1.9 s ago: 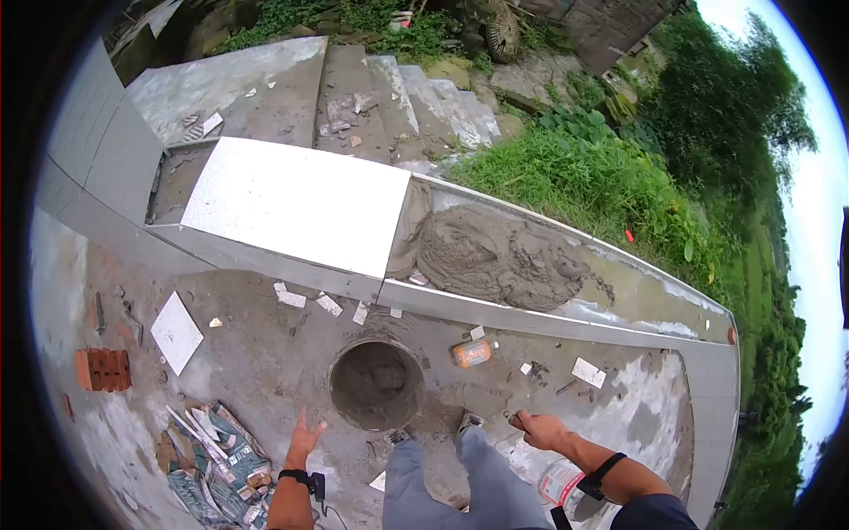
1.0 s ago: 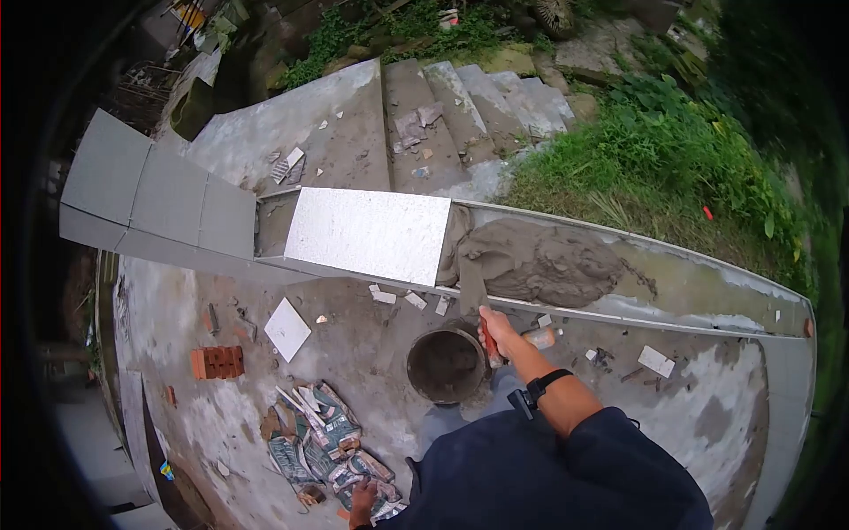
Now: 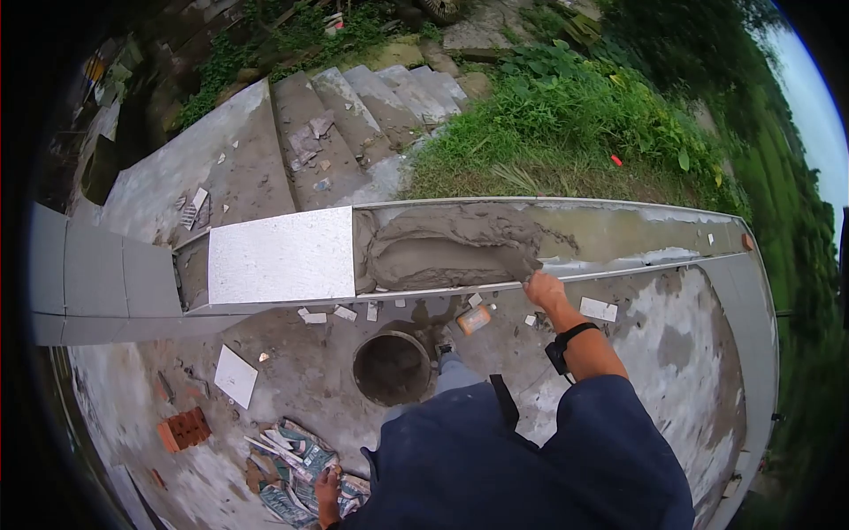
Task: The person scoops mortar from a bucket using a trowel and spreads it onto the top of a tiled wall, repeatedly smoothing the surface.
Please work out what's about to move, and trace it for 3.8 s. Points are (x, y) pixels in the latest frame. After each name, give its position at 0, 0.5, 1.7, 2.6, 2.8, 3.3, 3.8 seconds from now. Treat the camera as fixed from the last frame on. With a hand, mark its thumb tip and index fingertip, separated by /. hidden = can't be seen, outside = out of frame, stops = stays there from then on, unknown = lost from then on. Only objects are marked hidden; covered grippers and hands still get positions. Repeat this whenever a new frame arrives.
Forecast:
steel trowel with red handle: (527, 274) (436, 269) (421, 245) (391, 250) (404, 244) (375, 239) (378, 248)
left hand: (332, 471)/(329, 466) (308, 449)/(303, 444) (328, 469)/(324, 463) (330, 477)/(327, 475) (333, 481)/(330, 479) (320, 472)/(315, 465) (330, 481)/(326, 475)
right hand: (525, 284)/(539, 281) (451, 268)/(445, 285) (427, 256)/(440, 249) (388, 260)/(401, 260) (399, 254)/(414, 249) (372, 236)/(373, 250) (369, 260)/(381, 260)

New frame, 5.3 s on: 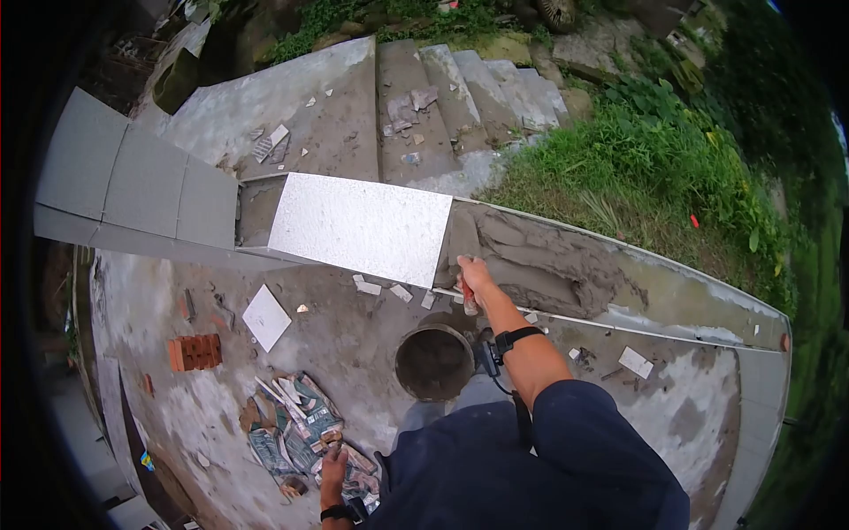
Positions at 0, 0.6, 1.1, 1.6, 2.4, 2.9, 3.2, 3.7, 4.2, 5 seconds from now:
steel trowel with red handle: (466, 256) (460, 271) (463, 309) (469, 310) (456, 319) (513, 325) (508, 325) (518, 330) (500, 311) (546, 328)
left hand: (345, 451)/(340, 446) (347, 441)/(340, 433) (350, 436)/(346, 430) (343, 445)/(337, 437) (328, 443)/(325, 437) (329, 447)/(327, 442) (330, 438)/(326, 431) (327, 427)/(323, 420) (339, 446)/(334, 440) (344, 431)/(340, 425)
right hand: (458, 257)/(461, 264) (453, 273)/(460, 280) (457, 316)/(463, 322) (466, 314)/(472, 324) (460, 319)/(460, 329) (504, 340)/(515, 341) (504, 342)/(518, 341) (526, 334)/(519, 342) (498, 332)/(506, 317) (545, 349)/(554, 335)

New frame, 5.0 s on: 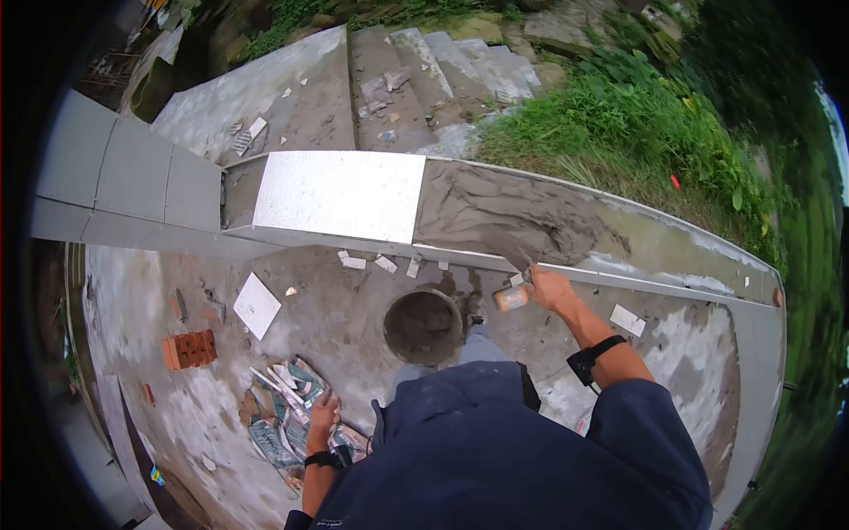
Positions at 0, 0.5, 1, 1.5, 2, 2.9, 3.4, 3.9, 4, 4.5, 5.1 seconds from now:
steel trowel with red handle: (525, 266) (529, 273) (540, 260) (463, 218) (550, 243) (598, 249) (567, 233) (516, 223) (512, 223) (550, 236) (500, 220)
left hand: (335, 396)/(331, 391) (328, 393)/(324, 386) (333, 368)/(327, 359) (319, 446)/(315, 441) (316, 384)/(311, 377) (339, 397)/(332, 389) (328, 411)/(321, 403) (335, 425)/(327, 418) (336, 421)/(326, 413) (336, 404)/(328, 394) (333, 423)/(326, 416)
right hand: (526, 286)/(534, 274) (524, 295)/(534, 289) (530, 285)/(541, 286) (450, 236)/(464, 239) (536, 256)/(547, 262) (595, 261)/(594, 270) (570, 241)/(563, 250) (518, 231)/(514, 242) (515, 232)/(510, 242) (546, 243)/(554, 247) (499, 228)/(495, 240)

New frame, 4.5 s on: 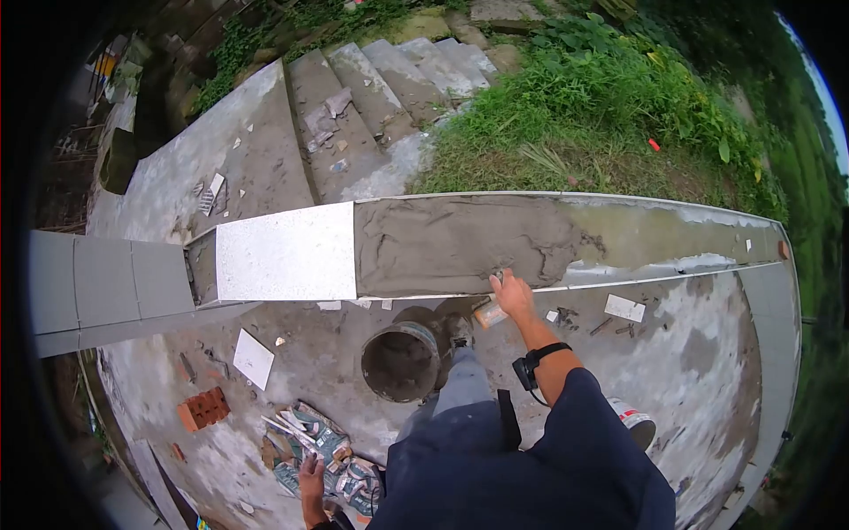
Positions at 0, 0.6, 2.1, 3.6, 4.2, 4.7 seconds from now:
steel trowel with red handle: (497, 265) (433, 263) (395, 253) (557, 243) (417, 269) (412, 304)
left hand: (318, 462)/(311, 452) (320, 478)/(315, 471) (323, 488)/(312, 477) (326, 452)/(319, 446) (335, 468)/(328, 461) (364, 501)/(360, 495)
right hand: (492, 276)/(505, 276) (433, 273)/(433, 286) (382, 266)/(398, 265) (549, 248)/(548, 257) (419, 278)/(424, 284) (421, 308)/(426, 316)

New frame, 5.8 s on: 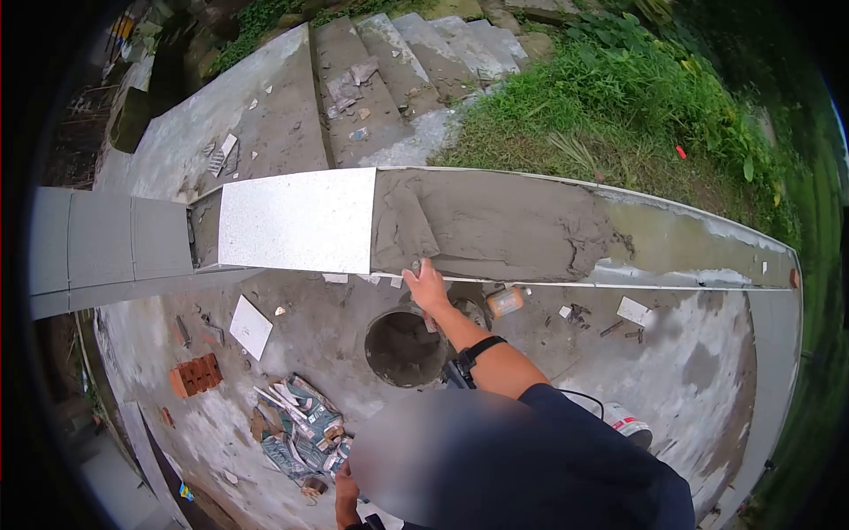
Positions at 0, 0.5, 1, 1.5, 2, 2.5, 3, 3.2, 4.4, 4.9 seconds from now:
steel trowel with red handle: (419, 246) (543, 263) (528, 257) (600, 253) (628, 256) (558, 265) (582, 249) (612, 249) (577, 236) (622, 248)
left hand: (357, 465)/(350, 456) (364, 442)/(357, 431) (380, 470)/(372, 460) (411, 451)/(400, 440) (445, 469)/(430, 462) (429, 442)/(417, 430) (419, 455)/(408, 445) (418, 447)/(406, 437) (426, 436)/(414, 425) (430, 433)/(418, 422)
right hand: (407, 272)/(422, 270) (533, 275)/(545, 276) (523, 278)/(532, 277) (593, 270)/(601, 265) (627, 271)/(627, 275) (558, 277)/(555, 288) (578, 256)/(583, 257) (604, 256)/(603, 264) (571, 246)/(573, 248) (617, 253)/(614, 263)

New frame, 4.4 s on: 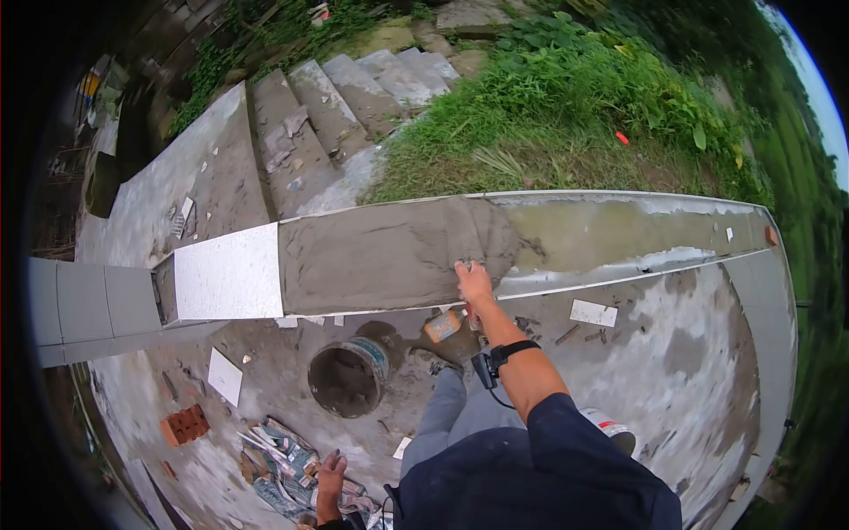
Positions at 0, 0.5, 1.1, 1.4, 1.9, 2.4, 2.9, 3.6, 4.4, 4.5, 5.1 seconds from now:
steel trowel with red handle: (466, 252) (512, 255) (409, 292) (361, 311) (404, 311) (501, 297) (538, 274) (355, 302) (403, 294) (417, 294) (488, 283)
left hand: (345, 459)/(337, 450) (346, 456)/(339, 447) (379, 470)/(370, 463) (463, 496)/(457, 494) (511, 489)/(506, 487) (477, 483)/(467, 480) (495, 485)/(487, 482) (394, 507)/(388, 506) (324, 451)/(318, 443) (326, 443)/(320, 436) (360, 423)/(352, 413)
right hand: (456, 263)/(467, 264) (506, 261)/(507, 271) (423, 302)/(433, 291) (363, 318)/(375, 308) (404, 322)/(419, 312) (507, 310)/(511, 288) (559, 290)/(561, 271) (349, 327)/(361, 326) (388, 317)/(402, 317) (403, 315)/(416, 316) (478, 307)/(488, 306)

